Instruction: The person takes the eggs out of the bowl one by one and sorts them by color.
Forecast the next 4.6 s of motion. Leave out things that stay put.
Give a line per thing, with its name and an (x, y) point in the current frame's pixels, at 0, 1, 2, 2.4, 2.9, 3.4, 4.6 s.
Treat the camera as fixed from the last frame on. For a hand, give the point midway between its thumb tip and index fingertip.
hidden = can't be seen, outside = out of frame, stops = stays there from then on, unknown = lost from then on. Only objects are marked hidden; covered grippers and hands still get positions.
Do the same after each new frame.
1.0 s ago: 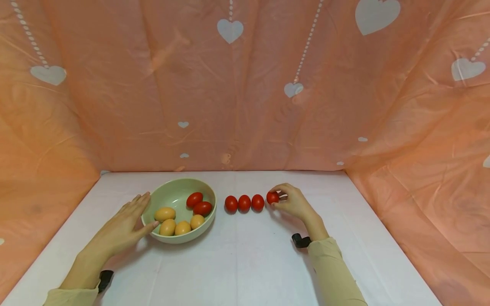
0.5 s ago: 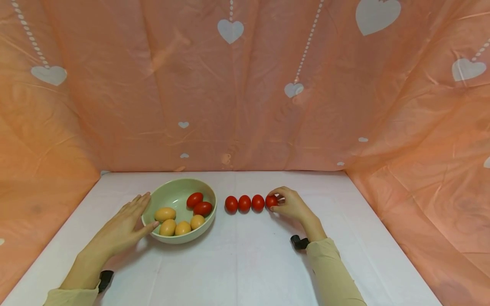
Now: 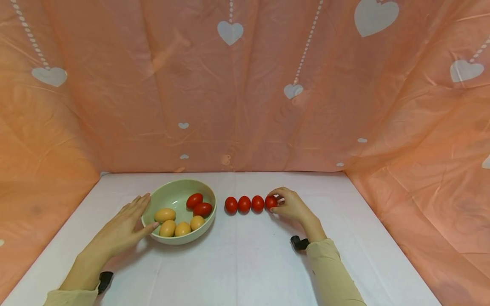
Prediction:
red egg: (194, 201) (194, 201) (194, 201) (194, 201) (194, 201) (189, 203) (185, 205)
right hand: (267, 204) (261, 195) (221, 192) (202, 195) (188, 198) (180, 203) (177, 210)

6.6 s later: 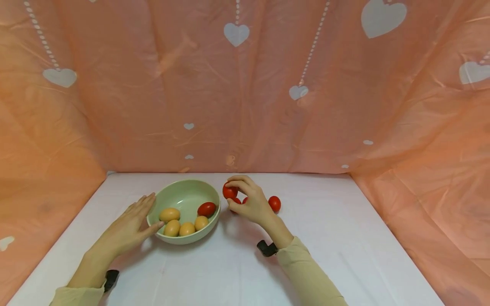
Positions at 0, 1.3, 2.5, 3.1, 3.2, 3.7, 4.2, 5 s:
red egg: (230, 191) (282, 187) (288, 202) stops
right hand: (224, 194) (278, 187) (283, 202) (283, 203) (283, 203) (282, 201) (277, 191) (247, 188)

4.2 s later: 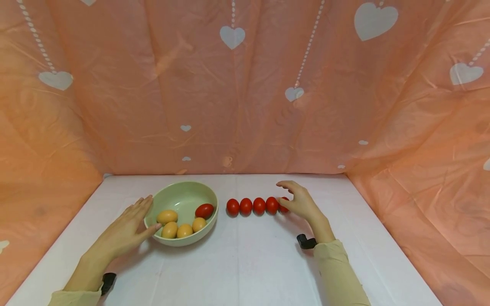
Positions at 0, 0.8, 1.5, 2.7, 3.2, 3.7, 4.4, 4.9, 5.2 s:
red egg: (204, 211) (204, 211) (204, 211) (200, 210) (199, 210) (197, 208) (197, 199) (213, 193) (226, 191)
right hand: (275, 192) (245, 189) (213, 197) (196, 214) (193, 215) (189, 213) (190, 201) (206, 194) (219, 192)

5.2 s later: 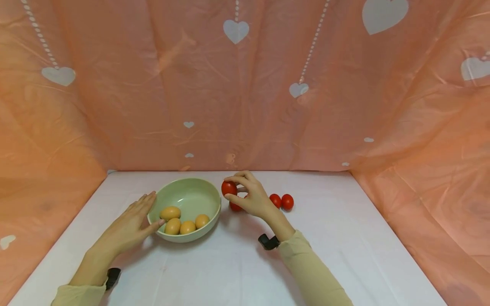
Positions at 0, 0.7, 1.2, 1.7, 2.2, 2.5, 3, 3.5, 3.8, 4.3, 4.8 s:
red egg: (229, 189) (264, 186) (281, 182) (296, 184) (300, 192) (300, 198) (300, 201) stops
right hand: (222, 189) (258, 186) (275, 181) (291, 180) (295, 188) (295, 192) (294, 195) (294, 195) (295, 194) (293, 187) (278, 183)

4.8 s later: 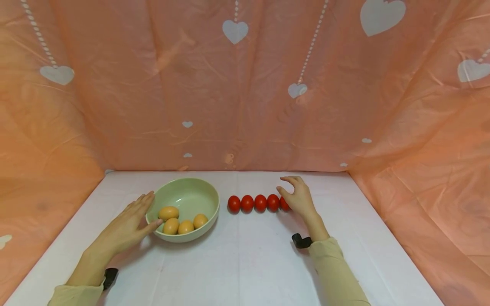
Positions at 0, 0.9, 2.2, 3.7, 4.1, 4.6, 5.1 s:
yellow egg: (168, 213) (168, 213) (168, 213) (173, 209) (182, 203) (199, 197) (215, 200)
right hand: (276, 183) (222, 184) (168, 208) (168, 208) (178, 203) (193, 196) (209, 200)

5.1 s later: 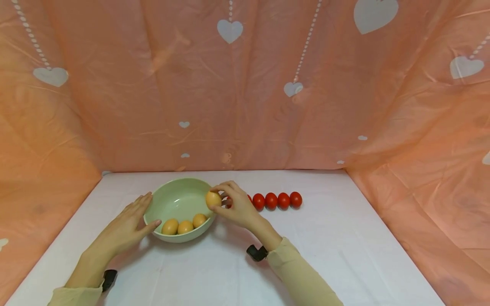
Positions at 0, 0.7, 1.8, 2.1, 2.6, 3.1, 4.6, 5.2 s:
yellow egg: (213, 200) (229, 211) (232, 226) (232, 226) (231, 226) (228, 228) hidden hidden
right hand: (207, 200) (224, 211) (228, 224) (228, 224) (226, 224) (222, 210) (166, 223) (163, 225)

